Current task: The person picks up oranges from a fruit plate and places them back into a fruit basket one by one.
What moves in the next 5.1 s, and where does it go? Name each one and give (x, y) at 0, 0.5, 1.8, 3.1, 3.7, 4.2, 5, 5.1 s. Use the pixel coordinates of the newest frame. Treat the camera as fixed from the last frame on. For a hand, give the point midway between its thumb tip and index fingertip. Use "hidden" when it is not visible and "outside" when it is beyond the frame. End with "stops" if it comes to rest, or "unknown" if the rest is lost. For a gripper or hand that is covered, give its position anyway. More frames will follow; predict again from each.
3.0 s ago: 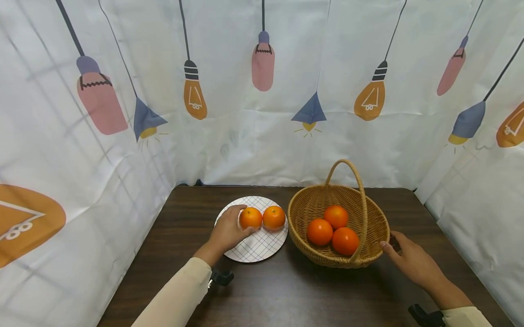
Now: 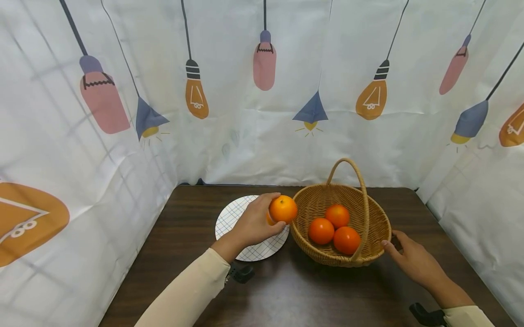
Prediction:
orange: (283, 210) (294, 209) (307, 223) (336, 246) stops
left hand: (275, 211) (286, 209) (302, 221) (272, 217) (261, 218) (267, 218) stops

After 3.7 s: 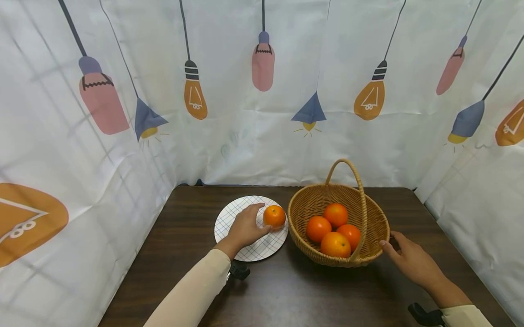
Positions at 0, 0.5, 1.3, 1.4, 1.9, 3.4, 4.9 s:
orange: (274, 217) (274, 217) (273, 220) (273, 219) (270, 213) (288, 202) hidden
left hand: (261, 218) (266, 218) (265, 220) (265, 220) (261, 214) (281, 202) unknown

